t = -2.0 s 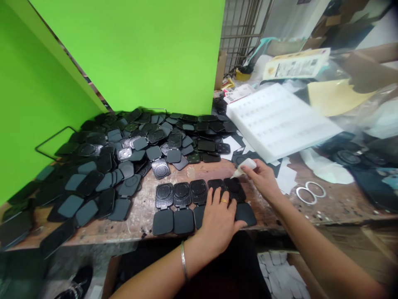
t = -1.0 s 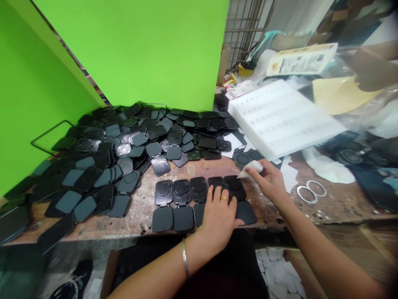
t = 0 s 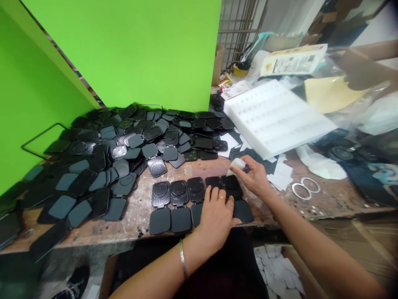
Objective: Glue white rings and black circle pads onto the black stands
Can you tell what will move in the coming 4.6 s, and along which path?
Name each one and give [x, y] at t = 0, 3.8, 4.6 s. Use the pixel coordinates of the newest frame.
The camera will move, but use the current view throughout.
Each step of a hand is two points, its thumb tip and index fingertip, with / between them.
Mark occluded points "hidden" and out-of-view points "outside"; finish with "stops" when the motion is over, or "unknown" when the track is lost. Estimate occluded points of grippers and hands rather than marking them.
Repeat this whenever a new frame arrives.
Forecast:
small white glue bottle: [237, 165] hidden [271, 230]
blue and white cloth: [384, 174] [397, 176] [294, 224]
right hand: [233, 166]/[238, 169] outside [291, 215]/[288, 225]

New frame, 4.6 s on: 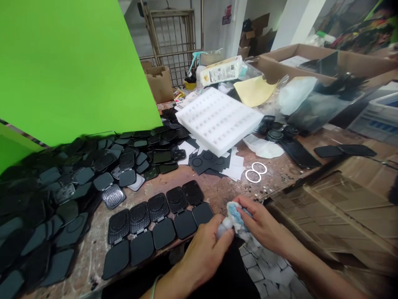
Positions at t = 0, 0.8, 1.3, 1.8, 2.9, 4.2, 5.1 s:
small white glue bottle: [224, 228] [220, 239] [216, 239] [206, 238] [194, 263] [153, 238] [200, 179]
blue and white cloth: [236, 215] [226, 229] [219, 239] [230, 228] [194, 240] hidden [262, 153]
left hand: [232, 231]/[230, 235] [217, 249]/[217, 248] [219, 249]/[218, 245] [211, 246]/[212, 240] [203, 238]/[212, 257] [148, 236]/[152, 229] [177, 234]/[171, 215]

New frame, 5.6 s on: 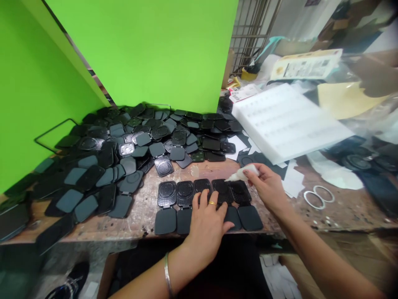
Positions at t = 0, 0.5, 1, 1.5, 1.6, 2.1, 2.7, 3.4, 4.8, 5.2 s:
small white glue bottle: [245, 173] [236, 171] [242, 176] [224, 174] [225, 171] [241, 180] [217, 169] [206, 181] [197, 175] [180, 178]
left hand: [231, 224]/[227, 204] [228, 225]/[226, 204] [230, 225]/[227, 204] [230, 226]/[228, 204] [230, 225]/[227, 204] [231, 226]/[228, 205] [207, 219]/[203, 204] [207, 219]/[204, 203] [187, 224]/[185, 205] [188, 224]/[186, 204]
right hand: [244, 170]/[245, 170] [235, 168]/[237, 169] [239, 175]/[240, 176] [220, 174]/[221, 174] [222, 171]/[223, 170] [238, 178]/[241, 179] [214, 167]/[217, 168] [203, 180]/[204, 179] [194, 176]/[197, 175] [176, 179]/[179, 178]

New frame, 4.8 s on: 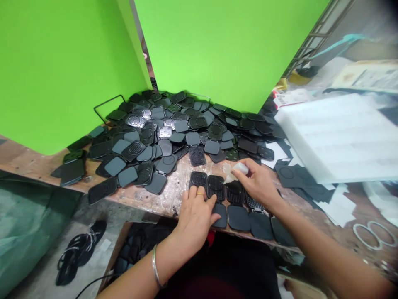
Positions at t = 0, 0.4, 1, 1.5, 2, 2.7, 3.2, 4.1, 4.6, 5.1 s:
small white glue bottle: [237, 170] [219, 169] [234, 169] [213, 162] [201, 171] [225, 168] [312, 198] outside stops
white ring: [367, 237] [367, 237] [367, 237] [367, 237] [367, 237] [367, 237] [367, 237] [367, 237] [342, 244] [272, 244]
white ring: [382, 233] [382, 233] [382, 233] [382, 233] [382, 233] [382, 233] [382, 233] [379, 223] [335, 212] [260, 216]
left hand: [217, 215]/[216, 196] [217, 215]/[216, 196] [209, 210]/[209, 190] [200, 211]/[199, 195] [200, 212]/[199, 196] [196, 207]/[199, 194] [204, 199]/[205, 191] [238, 205]/[240, 201] [270, 215]/[266, 214] [266, 203]/[262, 219]
right hand: [233, 170]/[235, 171] [215, 169]/[217, 169] [231, 165]/[232, 167] [209, 159]/[213, 161] [195, 172]/[197, 171] [224, 165]/[227, 167] [326, 203]/[315, 193] [388, 229]/[390, 233] [356, 236]/[344, 233] [280, 227]/[273, 234]

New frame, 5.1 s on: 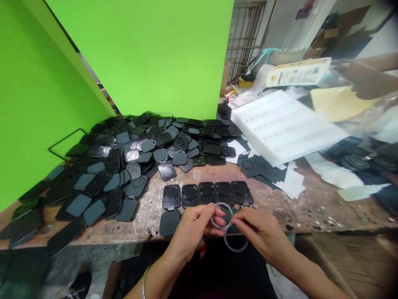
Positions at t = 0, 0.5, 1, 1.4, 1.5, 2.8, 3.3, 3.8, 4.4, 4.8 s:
white ring: [236, 238] [235, 224] [241, 188] stops
white ring: [221, 215] [198, 201] [205, 208] [215, 210] [220, 212] [222, 191] stops
white slotted foam tray: [287, 125] [287, 125] [287, 125] [287, 125] [287, 125] [287, 125] [280, 126] [284, 117] [233, 104] [197, 113]
left hand: [217, 202]/[223, 218] [196, 192]/[198, 203] [202, 196]/[207, 207] [213, 197]/[217, 209] [217, 198]/[221, 210] [219, 217]/[222, 200] [189, 208]/[191, 197] [217, 190]/[220, 186] [224, 134]/[215, 129] [183, 149]/[177, 140]
right hand: [235, 220]/[234, 228] [247, 218]/[238, 222] [244, 181]/[243, 186] [240, 191]/[238, 194] [233, 202]/[232, 201] [254, 149]/[249, 151] [313, 132]/[330, 131] [304, 132]/[310, 133] [271, 146]/[262, 149] [252, 137]/[246, 136]

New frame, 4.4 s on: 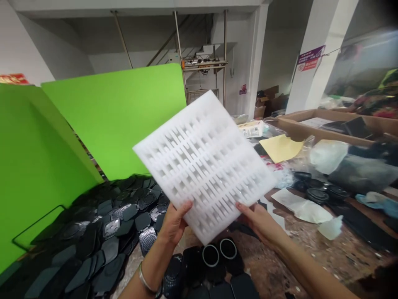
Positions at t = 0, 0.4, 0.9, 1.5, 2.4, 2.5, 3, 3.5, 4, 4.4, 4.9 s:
white slotted foam tray: [204, 166] [166, 182] [29, 200] [41, 217] [76, 217] [78, 217] outside outside [64, 222] [101, 215] [26, 230]
white ring: hidden hidden [202, 248] [196, 260] [186, 268] stops
left hand: [193, 201]/[190, 192] [158, 223]/[156, 210] [82, 257]/[61, 242] [74, 282]/[62, 261] [92, 275]/[88, 254] [95, 276]/[89, 255] [50, 289]/[27, 279] [54, 291]/[37, 278] [84, 275]/[75, 262] [99, 273]/[97, 258] [46, 288]/[37, 279]
right hand: [235, 203]/[232, 204] [218, 198]/[215, 195] [200, 245]/[202, 241] [196, 251]/[195, 255] [150, 231]/[143, 226] [144, 230]/[140, 224] [174, 262]/[179, 264] [180, 258]/[181, 269] [164, 220]/[159, 219] [161, 225]/[157, 223] [165, 247]/[165, 248]

